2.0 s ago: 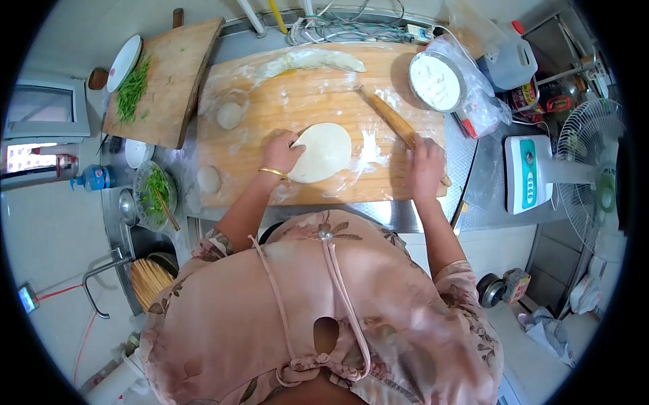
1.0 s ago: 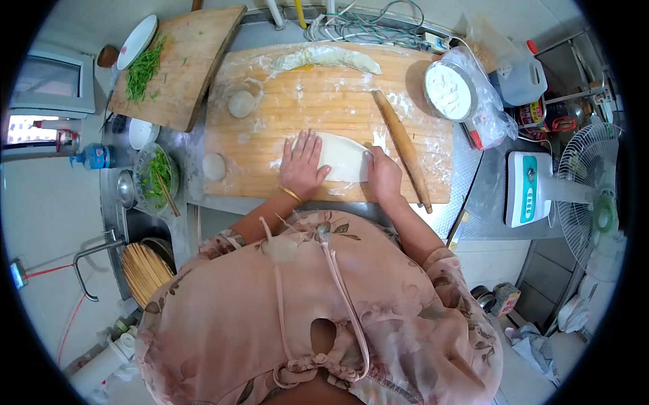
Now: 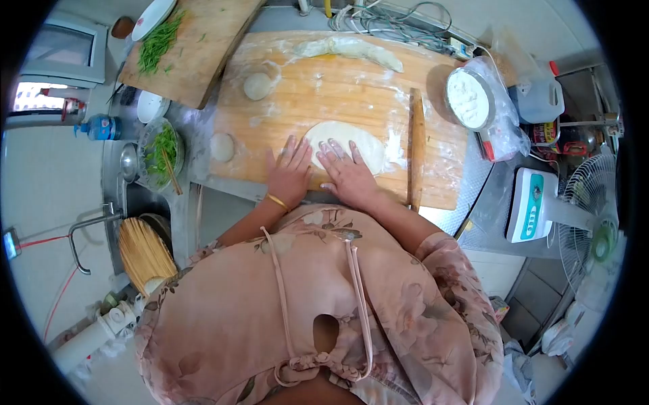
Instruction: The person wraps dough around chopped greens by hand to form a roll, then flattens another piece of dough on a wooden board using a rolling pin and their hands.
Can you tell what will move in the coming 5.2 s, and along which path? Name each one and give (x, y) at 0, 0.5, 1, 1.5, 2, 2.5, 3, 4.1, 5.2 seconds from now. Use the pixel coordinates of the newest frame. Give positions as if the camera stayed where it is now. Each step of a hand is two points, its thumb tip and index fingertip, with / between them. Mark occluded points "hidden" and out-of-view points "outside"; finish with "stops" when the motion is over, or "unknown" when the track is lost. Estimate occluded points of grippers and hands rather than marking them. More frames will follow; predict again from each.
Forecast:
wooden rolling pin: (417, 150) (417, 150) (392, 144) (371, 136) (379, 131) (423, 134) (422, 133) (395, 150) (404, 132)
flat round sheet of dough: (343, 148) (345, 149) (353, 150) (355, 149) (355, 149) (354, 149) (349, 149) (348, 157) (356, 148)
left hand: (308, 172)/(308, 149) (320, 176)/(319, 148) (332, 176)/(329, 142) unknown
right hand: (324, 186)/(320, 153) (351, 184)/(353, 150) (408, 176)/(412, 152) (397, 152)/(409, 125) (408, 157)/(416, 132) (428, 160)/(433, 156) (428, 159)/(433, 158) (403, 176)/(413, 163) (418, 165)/(427, 146)

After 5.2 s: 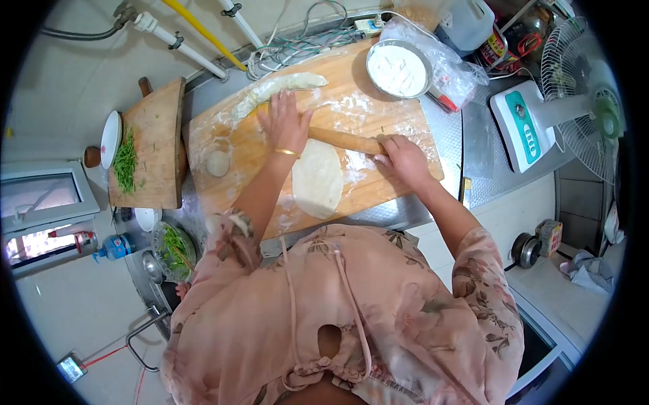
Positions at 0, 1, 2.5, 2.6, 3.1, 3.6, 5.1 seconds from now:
wooden rolling pin: (347, 141) (348, 177) (353, 158) (343, 170) (367, 161) (380, 138) (363, 164)
flat round sheet of dough: (316, 178) (316, 178) (316, 178) (316, 178) (316, 178) (324, 164) (335, 167)
left hand: (307, 112)/(289, 92) (319, 168)/(309, 140) (284, 187)/(273, 173) (298, 166)/(284, 142) (348, 125)/(335, 97) (340, 144)/(313, 120) (329, 144)/(319, 120)
right hand: (381, 159)/(380, 138) (385, 194)/(383, 169) (376, 181)/(381, 163) (366, 194)/(372, 174) (399, 193)/(404, 170) (408, 169)/(413, 150) (400, 177)/(410, 145)

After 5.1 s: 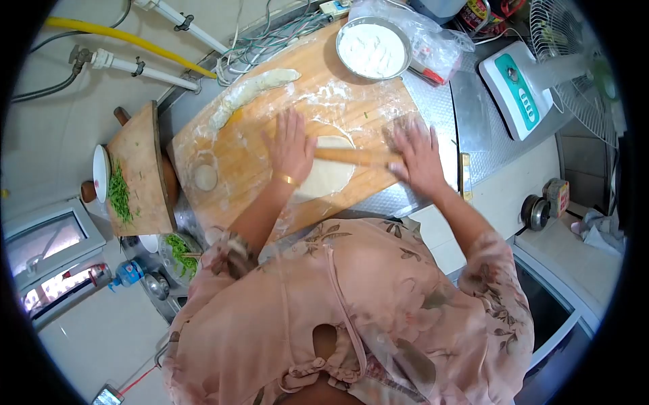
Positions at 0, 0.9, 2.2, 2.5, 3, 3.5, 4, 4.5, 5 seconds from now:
wooden rolling pin: (350, 156) (309, 163) (338, 162) (338, 137) (351, 128) (369, 135) (328, 177) (342, 133) (361, 134)
flat round sheet of dough: (319, 167) (319, 167) (319, 167) (319, 167) (319, 167) (312, 168) (298, 181) (298, 181) (294, 170)
left hand: (312, 141)/(296, 117) (267, 156)/(250, 140) (308, 133)/(294, 108) (300, 97)/(283, 76) (310, 104)/(295, 91) (278, 147)/(272, 147) (272, 181)/(253, 162) (295, 101)/(276, 90) (279, 125)/(275, 123)
right hand: (392, 164)/(397, 129) (344, 154)/(342, 137) (374, 189)/(373, 158) (378, 152)/(373, 130) (379, 148)/(384, 131) (393, 166)/(398, 152) (362, 194)/(365, 175) (372, 155)/(375, 135) (388, 167)/(393, 152)

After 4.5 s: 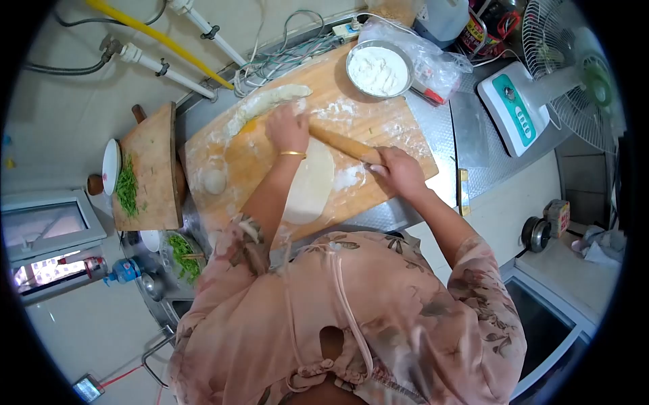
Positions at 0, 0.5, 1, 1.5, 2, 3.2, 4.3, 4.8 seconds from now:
wooden rolling pin: (348, 146) (365, 147) (332, 183) (328, 160) (356, 149) (342, 158) (375, 135) (384, 123)
left hand: (306, 115)/(289, 103) (290, 136)/(286, 134) (258, 202)/(252, 195) (295, 157)/(276, 136) (295, 131)/(281, 120) (313, 133)/(294, 107) (320, 173)/(318, 156) (299, 180)/(279, 161)
right hand: (375, 167)/(378, 149) (389, 178)/(394, 165) (364, 201)/(364, 180) (361, 164)/(363, 140) (388, 179)/(389, 156) (375, 179)/(377, 151) (397, 167)/(401, 147) (312, 196)/(304, 166)

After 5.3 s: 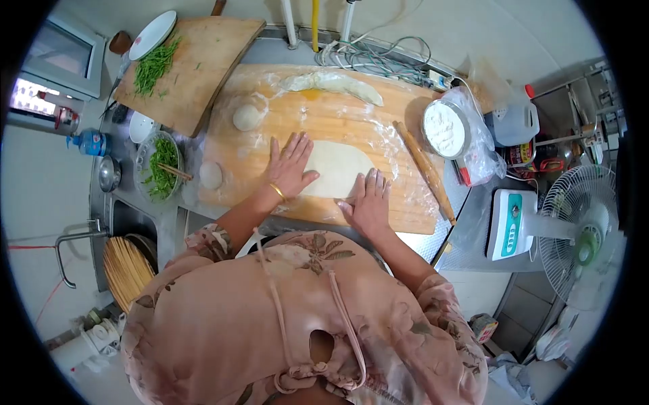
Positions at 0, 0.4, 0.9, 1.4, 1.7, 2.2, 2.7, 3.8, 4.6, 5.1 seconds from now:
wooden rolling pin: (426, 170) (426, 170) (426, 170) (417, 164) (363, 174) (372, 178) (348, 171) (336, 193) (325, 180) (345, 163)
left hand: (316, 173)/(309, 143) (322, 176)/(316, 147) (330, 181)/(326, 152) (316, 171)/(306, 141) (339, 172)/(339, 141) (346, 163)/(347, 135) (334, 118)/(330, 97) (325, 152)/(322, 126) (316, 169)/(311, 143) (332, 144)/(326, 119)
right hand: (345, 202)/(363, 174) (331, 177)/(345, 149) (336, 184)/(351, 155) (420, 192)/(432, 178) (385, 201)/(395, 180) (396, 219)/(406, 196) (375, 212)/(382, 193) (370, 226)/(369, 205) (351, 222)/(350, 199) (370, 186)/(371, 164)

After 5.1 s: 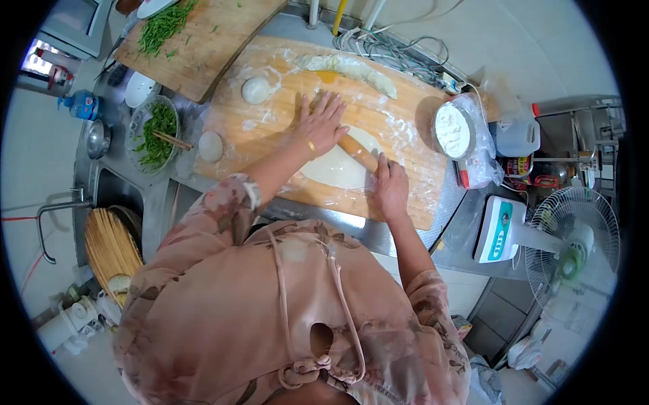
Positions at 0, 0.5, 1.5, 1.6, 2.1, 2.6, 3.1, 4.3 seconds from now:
wooden rolling pin: (355, 150) (416, 162) (429, 160) stops
flat round sheet of dough: (335, 157) (338, 155) (331, 164) (331, 163) (331, 165) (331, 164) (330, 173) (330, 172)
left hand: (345, 129)/(341, 103) (345, 161)/(344, 133) (338, 174)/(338, 144) (339, 174)/(337, 142) unknown
right hand: (376, 176)/(381, 154) (421, 199)/(430, 189) (341, 167)/(353, 140) (341, 167)/(353, 140) (342, 173)/(354, 146) (337, 170)/(345, 143) (333, 179)/(341, 150) (330, 181)/(341, 151)

